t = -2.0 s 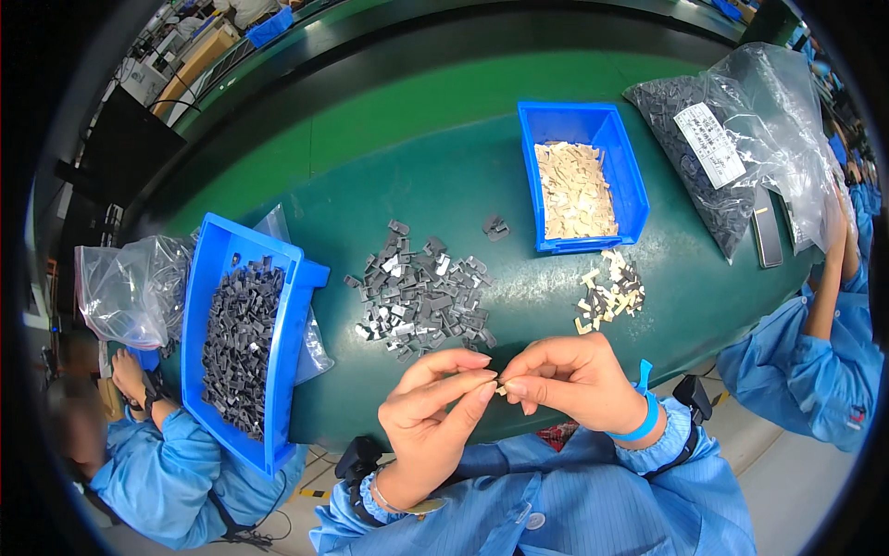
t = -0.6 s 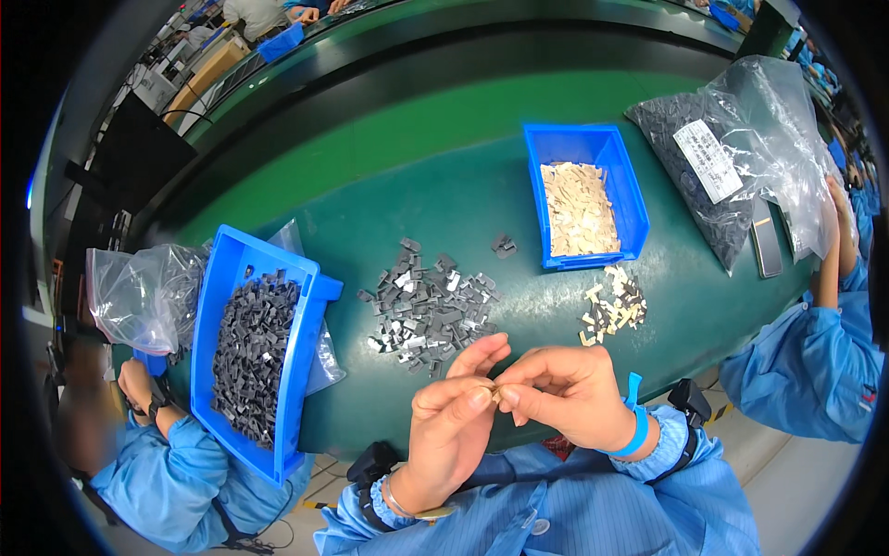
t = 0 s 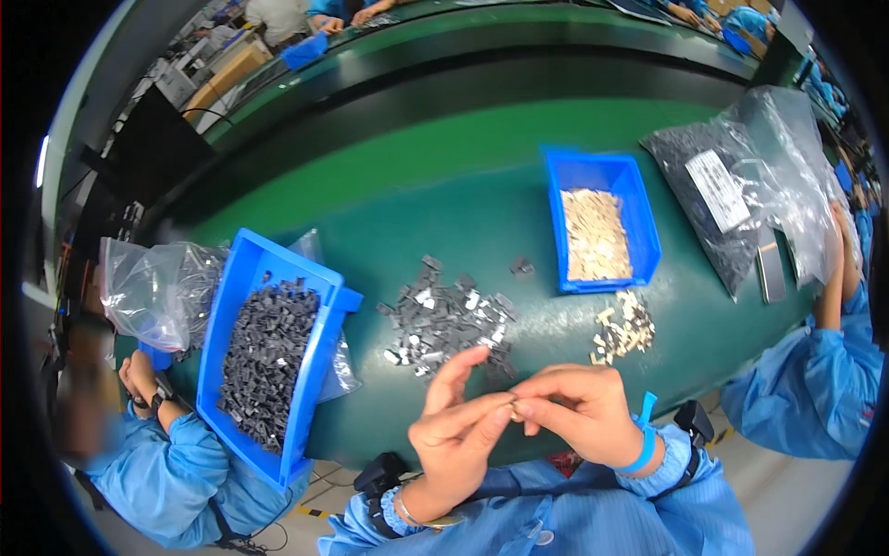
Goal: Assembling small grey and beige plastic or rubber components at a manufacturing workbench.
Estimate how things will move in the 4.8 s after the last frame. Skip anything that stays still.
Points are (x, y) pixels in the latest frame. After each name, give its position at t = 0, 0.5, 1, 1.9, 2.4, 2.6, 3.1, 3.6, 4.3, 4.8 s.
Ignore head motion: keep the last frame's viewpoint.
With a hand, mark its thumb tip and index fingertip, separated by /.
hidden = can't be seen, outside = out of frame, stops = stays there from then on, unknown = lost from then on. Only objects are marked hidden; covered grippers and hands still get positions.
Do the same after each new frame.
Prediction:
beige backing strip: (515, 411) (550, 397) hidden hidden hidden hidden hidden hidden hidden hidden
small black adhesive pad: hidden hidden (466, 417) (533, 400) (543, 389) (546, 385) (554, 375) (571, 377) (557, 388) (542, 400)
left hand: (510, 411)/(511, 392) (528, 407)/(535, 389) (467, 430)/(465, 426) (500, 421)/(475, 388) (518, 412)/(520, 384) (497, 406)/(504, 378) (495, 390)/(498, 371) (524, 411)/(540, 395) (524, 426)/(528, 392) (523, 431)/(526, 398)
right hand: (526, 407)/(516, 400) (566, 379)/(564, 376) (646, 228)/(649, 226) (546, 409)/(553, 402) (596, 370)/(601, 375) (565, 378)/(570, 379) (568, 378)/(568, 376) (556, 416)/(570, 385) (545, 420)/(556, 389) (545, 414)/(548, 408)

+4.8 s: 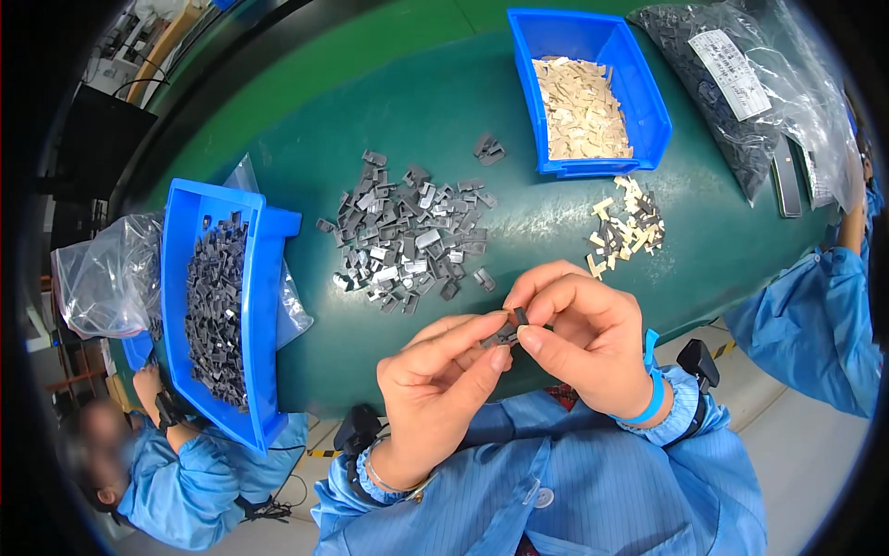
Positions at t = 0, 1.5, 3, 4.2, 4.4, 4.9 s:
beige backing strip: hidden hidden hidden (577, 266) (511, 293) (468, 310)
left hand: (500, 358)/(498, 315) (501, 358)/(501, 319) (482, 359)/(492, 322) (434, 353)/(415, 316) (524, 328)/(510, 277) (484, 320)/(489, 297)
right hand: (525, 335)/(528, 327) (515, 338)/(533, 319) (502, 339)/(504, 351) (589, 275)/(592, 263) (536, 294)/(542, 273) (507, 324)/(509, 304)

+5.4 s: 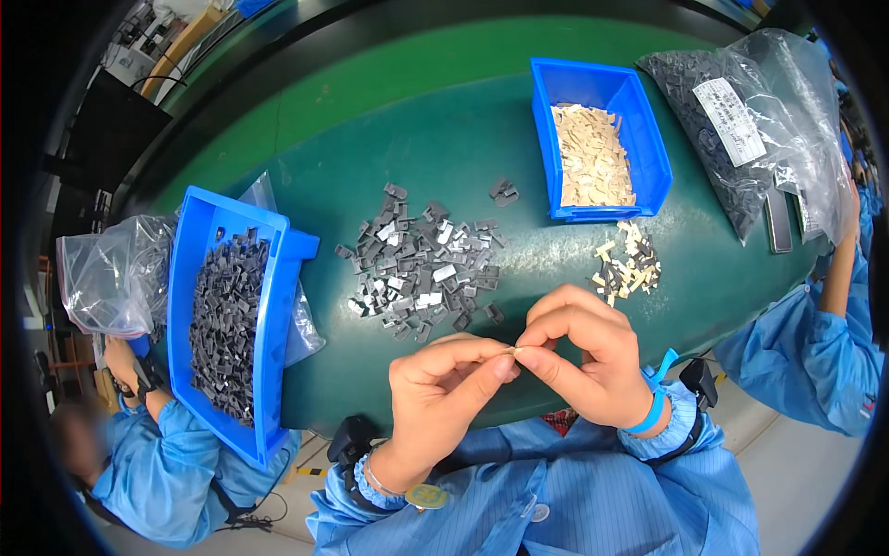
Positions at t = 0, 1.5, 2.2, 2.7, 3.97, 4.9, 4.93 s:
beige backing strip: (513, 352) (498, 358) (497, 369) (498, 370) hidden hidden hidden
small black adhesive pad: hidden hidden hidden hidden (524, 394) (553, 306) (551, 305)
left hand: (510, 367)/(515, 353) (488, 365)/(494, 346) (487, 370)/(487, 349) (483, 372)/(496, 356) (509, 408)/(516, 410) (496, 323)/(502, 309) (499, 326)/(507, 315)
right hand: (524, 363)/(528, 345) (516, 359)/(510, 351) (511, 364)/(499, 358) (513, 366)/(504, 357) (544, 396)/(549, 385) (561, 322)/(566, 305) (556, 327)/(562, 306)

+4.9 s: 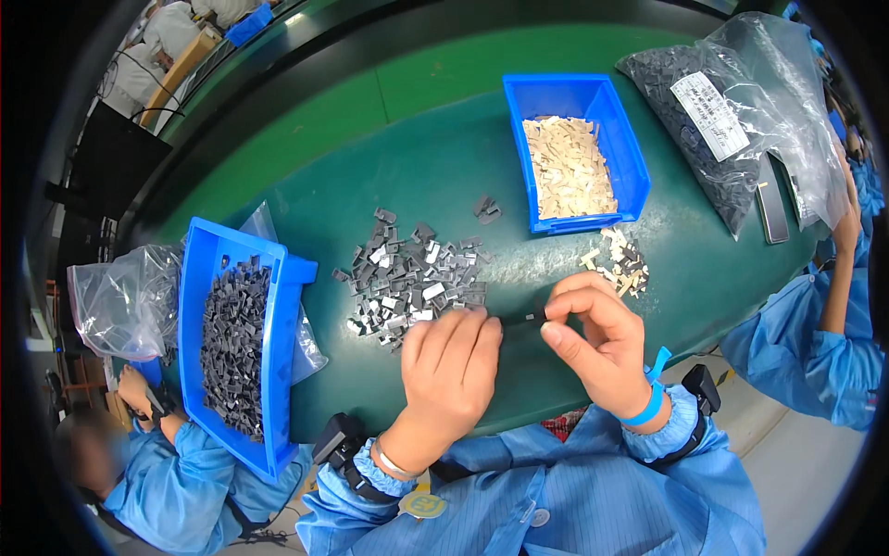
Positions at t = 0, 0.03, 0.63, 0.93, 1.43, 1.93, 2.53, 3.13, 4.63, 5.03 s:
small black adhesive pad: (536, 317) (534, 316) (523, 341) (519, 357) (508, 354) (506, 355) (504, 356) hidden hidden hidden
small grey plastic clip: hidden hidden (503, 377) (506, 378) (499, 372) (496, 373) (496, 376) (484, 376) (376, 381) hidden
left hand: (486, 335)/(490, 322) (489, 339)/(493, 327) (513, 395)/(505, 359) (499, 399)/(498, 358) (498, 390)/(493, 353) (498, 390)/(495, 353) (499, 392)/(494, 357) (487, 391)/(463, 334) (361, 402)/(370, 365) (221, 365)/(186, 331)
right hand: (545, 331)/(549, 316) (540, 337)/(544, 316) (516, 386)/(525, 345) (514, 381)/(525, 355) (515, 372)/(519, 363) (511, 374)/(519, 365) (509, 378)/(520, 369) (501, 382)/(505, 358) (573, 338)/(586, 325) (604, 302)/(599, 287)

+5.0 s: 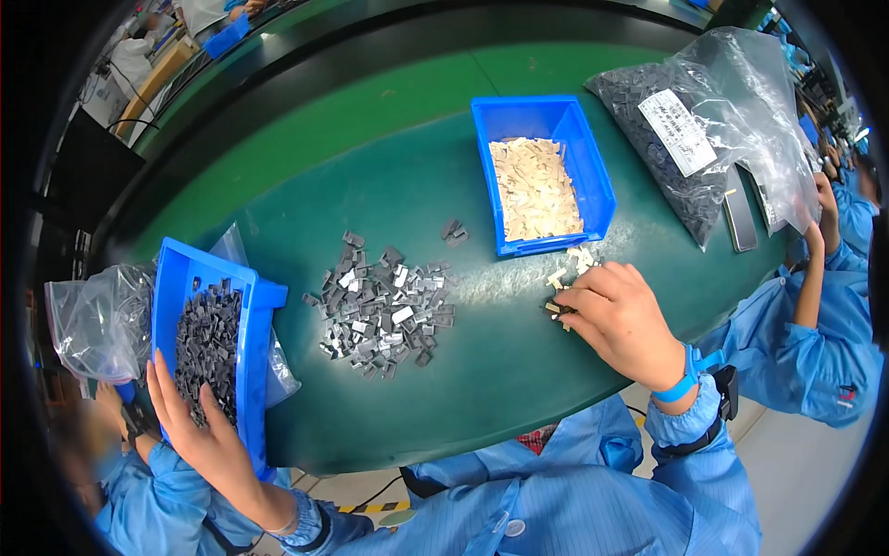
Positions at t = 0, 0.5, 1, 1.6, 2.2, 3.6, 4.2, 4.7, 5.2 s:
beige backing strip: hidden hidden hidden (528, 309) (493, 341) (490, 386) (479, 385) (475, 388) (477, 376)
left hand: (197, 389)/(160, 354) (367, 399)/(351, 371) (445, 398)/(447, 376) (501, 367)/(509, 341) (495, 351)/(510, 327) (482, 398)/(489, 390) (478, 395)/(480, 374) (468, 392)/(465, 376) (440, 391)/(444, 373)
right hand: (573, 320)/(567, 305) (561, 315)/(560, 309) (563, 325)/(560, 313) (542, 319)/(542, 312) (512, 362)/(511, 345) (521, 363)/(519, 356) (498, 385)/(494, 378) (486, 387)/(474, 379) (497, 369)/(490, 362)

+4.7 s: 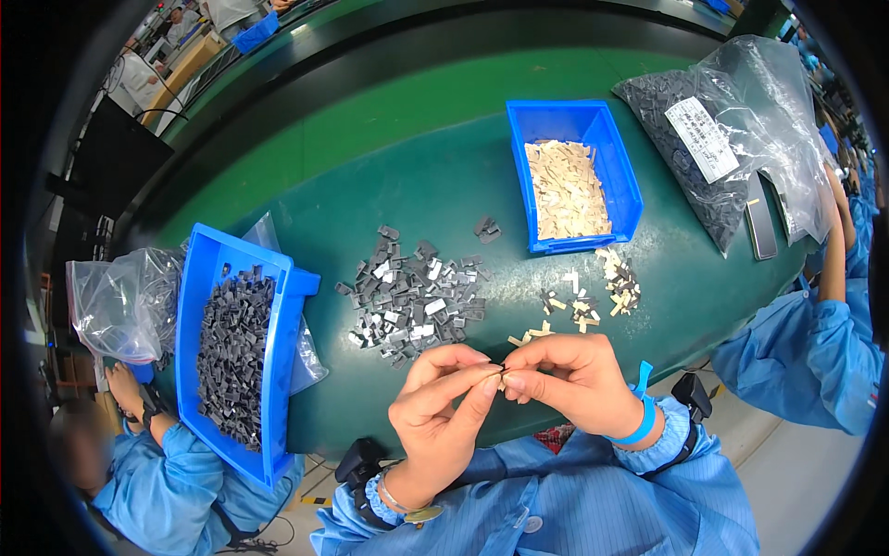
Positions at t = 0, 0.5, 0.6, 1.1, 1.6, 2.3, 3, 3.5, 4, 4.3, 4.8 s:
beige backing strip: (503, 379) (505, 368) (531, 328) (607, 188) hidden hidden hidden hidden hidden hidden hidden
small black adhesive pad: hidden hidden (422, 365) (454, 388) (475, 386) (511, 402) (592, 325) (545, 342) (570, 325) (557, 320) (579, 292)
small grey plastic clip: hidden hidden hidden hidden hidden hidden hidden hidden (552, 365) (539, 358) (556, 333)
left hand: (495, 383)/(494, 368) (469, 381)/(474, 363) (423, 381)/(430, 363) (453, 395)/(449, 394) (469, 401)/(480, 401) (496, 406)/(486, 391) (479, 328)/(480, 315) (496, 385)/(507, 370) (524, 382)/(543, 355) (512, 373)/(530, 347) (531, 353)/(556, 326)
right hand: (513, 379)/(502, 371) (525, 362)/(518, 354) (581, 281)/(582, 274) (632, 189)/(632, 184) (598, 234)/(598, 223) (523, 406)/(533, 398) (567, 328)/(572, 325) (530, 403)/(547, 346) (559, 377)/(574, 327) (547, 378)/(562, 329) (565, 334)/(577, 305)

